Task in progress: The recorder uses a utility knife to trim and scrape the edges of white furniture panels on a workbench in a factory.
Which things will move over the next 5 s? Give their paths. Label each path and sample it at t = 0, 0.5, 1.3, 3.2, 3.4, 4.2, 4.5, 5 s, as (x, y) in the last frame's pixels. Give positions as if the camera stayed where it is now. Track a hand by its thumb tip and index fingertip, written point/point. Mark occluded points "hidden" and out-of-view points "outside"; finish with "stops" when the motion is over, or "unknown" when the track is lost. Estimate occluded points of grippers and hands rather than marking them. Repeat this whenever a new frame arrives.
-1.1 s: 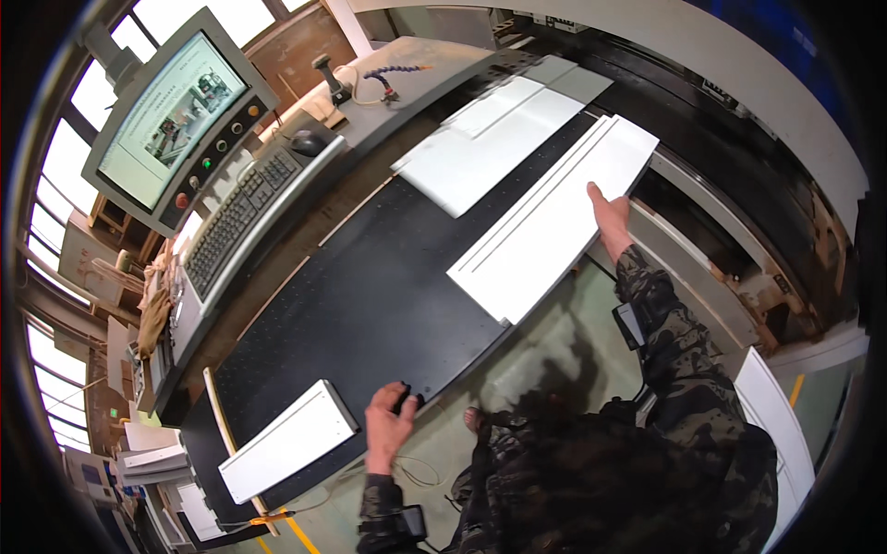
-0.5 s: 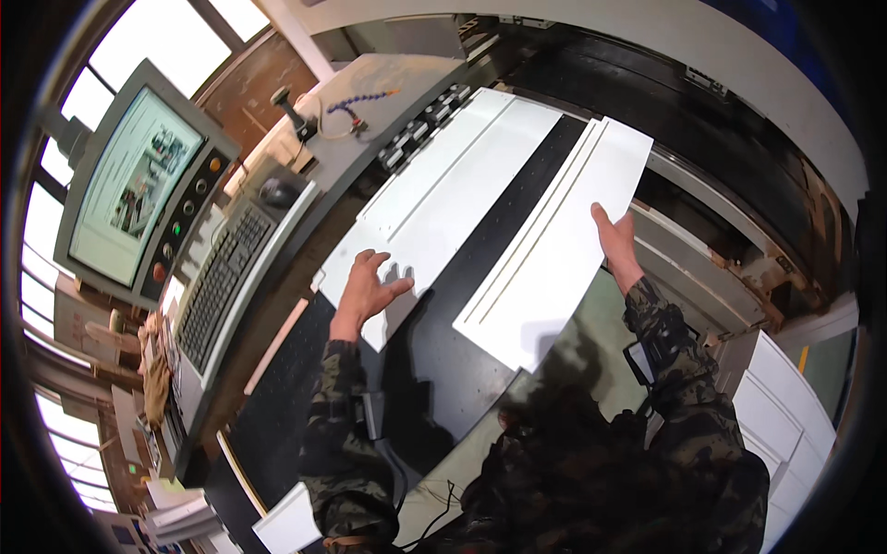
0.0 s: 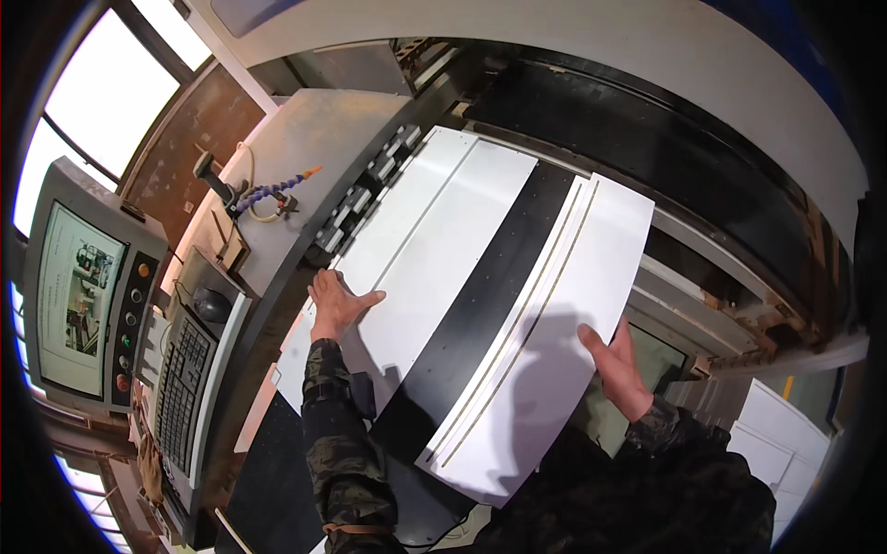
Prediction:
white grooved panel: (552, 339) (550, 349) (573, 313) (415, 196) (416, 195) (410, 222) (411, 195) (417, 250)
white grooved panel with drilled holes: (392, 219) (372, 249) (330, 531) (325, 544) stops
left hand: (380, 296)/(341, 279) (376, 305)/(337, 287) outside (479, 276)/(464, 250) (477, 282)/(464, 253) (440, 281)/(427, 270) (348, 471)/(326, 456) outside
right hand: (589, 326)/(591, 298) (592, 320)/(598, 300) (612, 275)/(613, 282) (427, 210)/(439, 218) (432, 204)/(444, 211) (441, 203)/(451, 205) (433, 174)/(445, 185) (295, 369)/(316, 360)

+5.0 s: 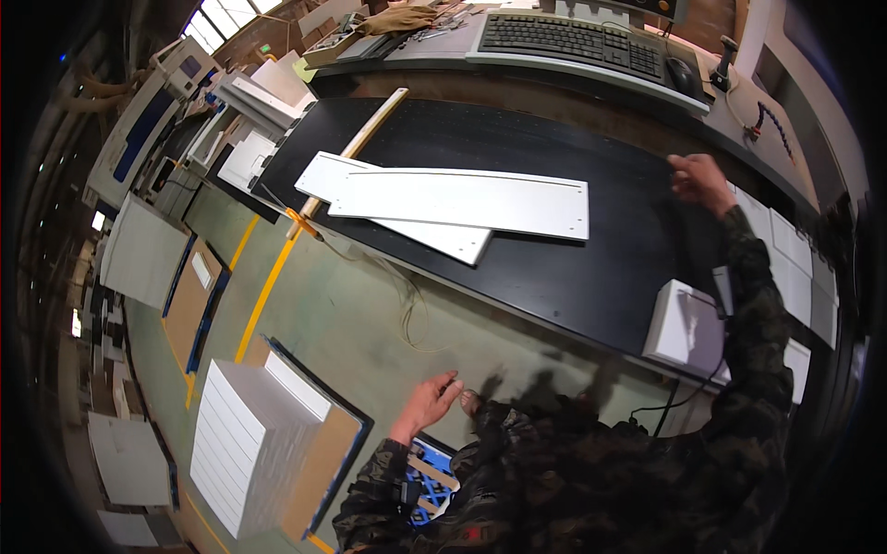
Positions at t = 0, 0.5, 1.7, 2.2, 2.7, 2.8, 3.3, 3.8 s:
white grooved panel with drilled holes: (464, 201) (446, 200) (414, 199) stops
orange air blow gun with thin metal nozzle: (301, 223) (301, 223) (347, 236) (339, 193) (425, 221) (445, 226) (475, 277) (447, 300)
left hand: (460, 386)/(455, 375) (338, 313)/(344, 312) (300, 172)/(315, 175) (362, 227)/(362, 200) (372, 230)/(372, 205) stops
right hand: (673, 158)/(680, 175) (572, 212)/(578, 219) (310, 241)/(319, 205) (299, 194)/(316, 180) (370, 214)/(400, 203) (393, 219)/(426, 211) (423, 269)/(452, 259) (387, 292)/(424, 274)

